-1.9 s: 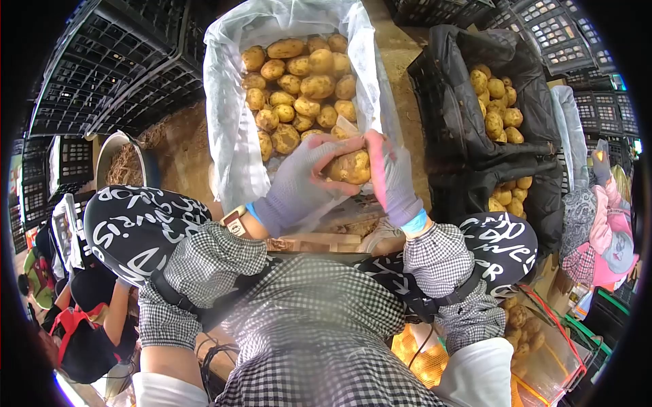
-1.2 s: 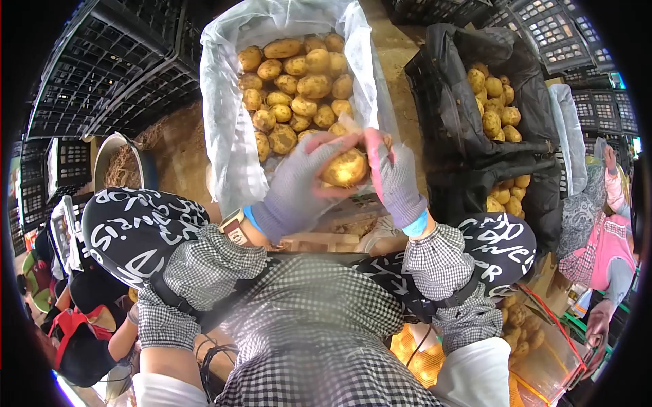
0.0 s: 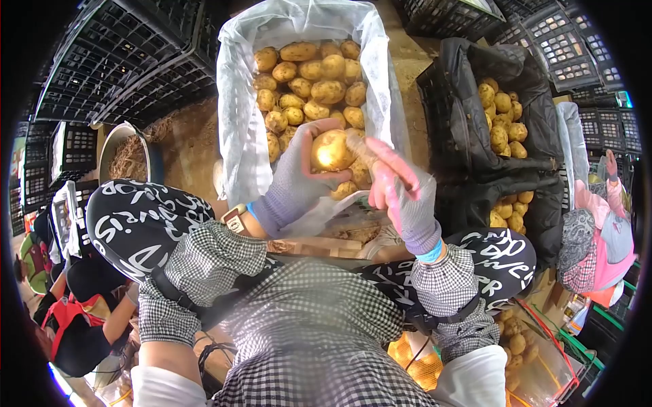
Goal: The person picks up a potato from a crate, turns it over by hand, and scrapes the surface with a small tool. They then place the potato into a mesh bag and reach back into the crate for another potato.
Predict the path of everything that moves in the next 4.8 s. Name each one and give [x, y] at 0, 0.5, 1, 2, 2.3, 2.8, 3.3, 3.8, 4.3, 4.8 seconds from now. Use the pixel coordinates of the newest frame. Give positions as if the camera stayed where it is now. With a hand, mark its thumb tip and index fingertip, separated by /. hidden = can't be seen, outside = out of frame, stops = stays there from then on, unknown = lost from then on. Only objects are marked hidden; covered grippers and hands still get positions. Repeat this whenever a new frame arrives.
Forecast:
small flat scraper with green cord: [360, 147] [351, 156] [349, 154] [383, 126] [388, 115] [373, 142] [358, 146] [447, 129] [538, 180] [498, 145]
yellow potato with dirt patches: [333, 151] [334, 163] [341, 155] [361, 150] [356, 152] [345, 152] [345, 154] [419, 158] hidden hidden
left hand: [351, 175]/[335, 124] [338, 176]/[341, 135] [359, 182]/[349, 134] [357, 179]/[352, 110] [359, 182]/[350, 117] [358, 175]/[349, 130] [356, 178]/[349, 132] [365, 143]/[371, 136] [375, 170]/[372, 167] [349, 148]/[351, 154]
right hand: [380, 166]/[368, 141] [366, 176]/[359, 152] [367, 172]/[360, 145] [370, 165]/[364, 135] [355, 179]/[365, 131] [380, 166]/[381, 123] [366, 180]/[353, 144] [416, 171]/[431, 142] [512, 189]/[519, 178] [458, 179]/[473, 153]

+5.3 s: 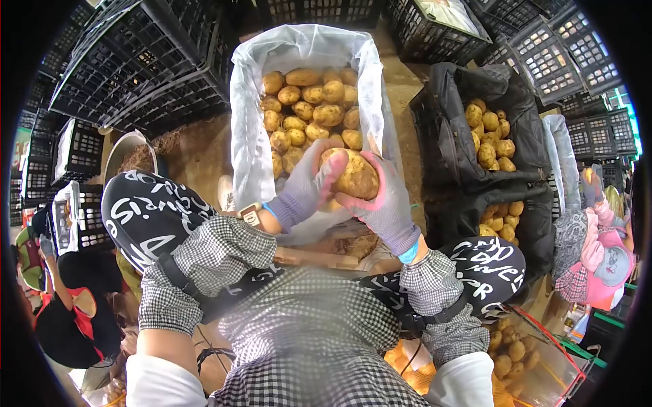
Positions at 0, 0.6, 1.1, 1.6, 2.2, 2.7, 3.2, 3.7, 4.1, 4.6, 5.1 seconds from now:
small flat scraper with green cord: [373, 146] [394, 125] [391, 119] [415, 125] [395, 127] [387, 134] [380, 141] [391, 139] [395, 126] hidden hidden
large oblong potato: [350, 173] [362, 163] [350, 149] [357, 150] [364, 168] [365, 173] [360, 181] [363, 174] [359, 167] [408, 145] [528, 197]
left hand: [342, 156]/[340, 148] [345, 148]/[348, 140] [345, 163]/[332, 129] [340, 189]/[340, 110] [353, 200]/[355, 143] [354, 204]/[352, 148] [347, 209]/[349, 153] [349, 199]/[344, 148] [356, 190]/[354, 137] [345, 153]/[332, 117] [354, 217]/[356, 209]
right hand: [340, 200]/[366, 154] [375, 166]/[386, 136] [389, 149]/[384, 130] [382, 174]/[397, 133] [390, 173]/[385, 141] [394, 162]/[380, 153] [399, 160]/[377, 156] [399, 163]/[385, 149] [396, 170]/[383, 139] [439, 155]/[411, 139] [537, 213]/[526, 177]

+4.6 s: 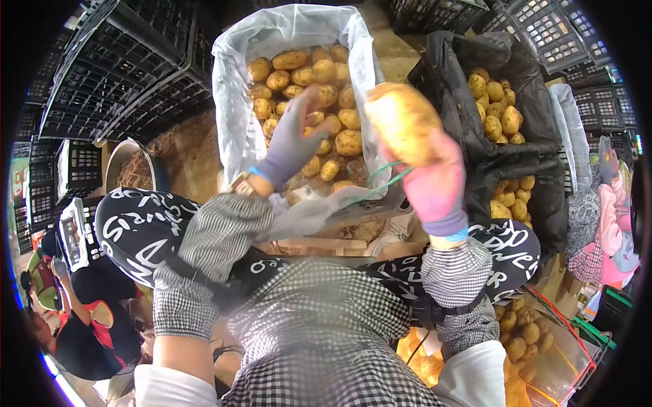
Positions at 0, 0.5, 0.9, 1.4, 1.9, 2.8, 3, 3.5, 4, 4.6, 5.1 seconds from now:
small flat scraper with green cord: hidden hidden hidden hidden [353, 118] [378, 101] [373, 108] hidden hidden hidden [364, 97]
large oblong potato: [404, 123] [543, 177] [619, 247] hidden hidden hidden hidden hidden hidden hidden hidden
roundish yellow potato: [344, 188] [344, 188] [346, 168] [349, 137] [338, 165] [348, 142] [344, 149] [358, 135] [392, 169] [360, 143] [330, 140]
left hand: [336, 137]/[319, 99] [356, 202]/[359, 193] [355, 192]/[355, 179] [339, 123]/[346, 137] [322, 119]/[336, 145] [342, 127]/[344, 131] [342, 131]/[334, 129] [343, 134]/[347, 111] [411, 148]/[419, 143] [339, 144]/[351, 114] [313, 121]/[332, 104]
right hand: [441, 133]/[408, 116] [553, 196]/[540, 154] [623, 277]/[626, 249] unknown

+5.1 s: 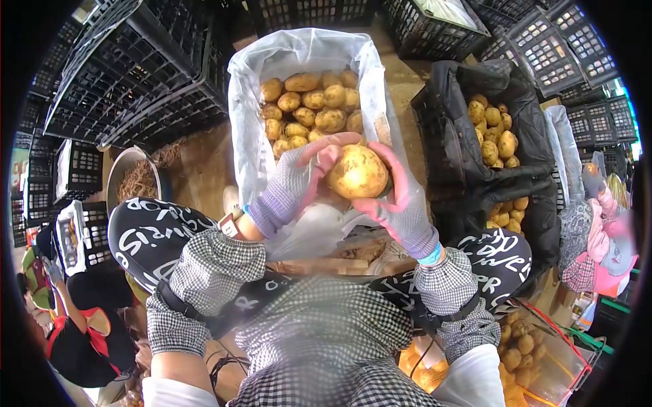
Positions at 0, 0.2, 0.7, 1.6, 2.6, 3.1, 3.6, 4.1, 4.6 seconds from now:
small flat scraper with green cord: [383, 132] [386, 126] [383, 136] [377, 154] [358, 172] [381, 146] [376, 137] [371, 147] [387, 142]
roundish yellow potato: [357, 172] [359, 165] [362, 180] [351, 171] [347, 184] [358, 171] [359, 174] [353, 185] [363, 184]
left hand: [346, 156]/[354, 136] [357, 184]/[354, 135] [359, 212]/[360, 147] [364, 205]/[349, 137] [362, 212]/[357, 154] [359, 200]/[350, 136] [354, 193]/[350, 139] [347, 179]/[350, 154] [351, 177]/[359, 155]
right hand: [354, 203]/[375, 145] [359, 192]/[374, 139] [393, 170]/[377, 152] [392, 174]/[379, 143] [382, 186]/[363, 162] [374, 173]/[370, 154] [362, 192]/[366, 152] [351, 205]/[358, 158] [363, 203]/[368, 156]

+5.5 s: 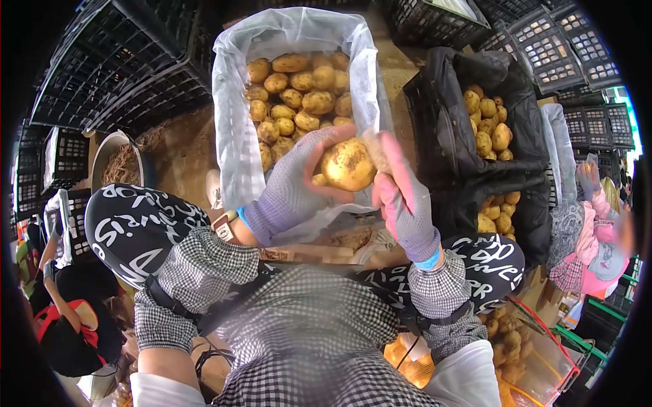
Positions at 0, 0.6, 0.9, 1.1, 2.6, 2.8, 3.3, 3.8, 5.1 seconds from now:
small flat scraper with green cord: [375, 151] [421, 128] hidden hidden [436, 139] [430, 142] [419, 138] [407, 134] [499, 162]
roundish yellow potato: [348, 165] [354, 171] [371, 176] [499, 181] [443, 187] [435, 198] [389, 229] [399, 204] [480, 221]
small oval yellow potato: hidden hidden hidden hidden hidden [330, 146] [373, 183] [379, 174] hidden
left hand: [350, 200]/[350, 130] [357, 203]/[354, 136] [370, 198]/[371, 149] [321, 135]/[316, 127] [322, 161]/[318, 147] [332, 158]/[331, 139] [367, 199]/[372, 154] [369, 201]/[373, 150] [324, 179]/[317, 160]
right hand: [382, 178]/[381, 139] [399, 166]/[398, 139] [381, 179]/[369, 156] [515, 187]/[498, 171] [468, 166]/[443, 158] [455, 168]/[432, 159] [389, 201]/[373, 168] [372, 205]/[397, 154] [504, 198]/[492, 175]

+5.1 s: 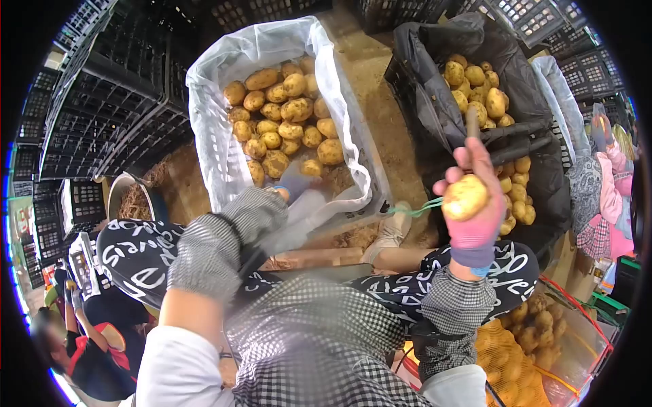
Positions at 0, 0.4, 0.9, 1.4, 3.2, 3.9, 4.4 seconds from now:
small flat scraper with green cord: [473, 124] [428, 129] [367, 139] [309, 152] hidden hidden hidden
roundish yellow potato: [465, 197] [363, 216] [328, 233] [338, 216] hidden hidden hidden
small dirt-streaked potato: [311, 169] [335, 165] [320, 193] [311, 193] hidden hidden hidden
left hand: [316, 184]/[306, 166] [342, 195]/[339, 132] [310, 217]/[318, 167] [310, 224]/[313, 165] outside [427, 337]/[433, 324] [292, 196]/[291, 191]
right hand: [488, 164]/[470, 141] [363, 169]/[338, 168] [313, 203]/[308, 179] [336, 168]/[325, 166] unknown

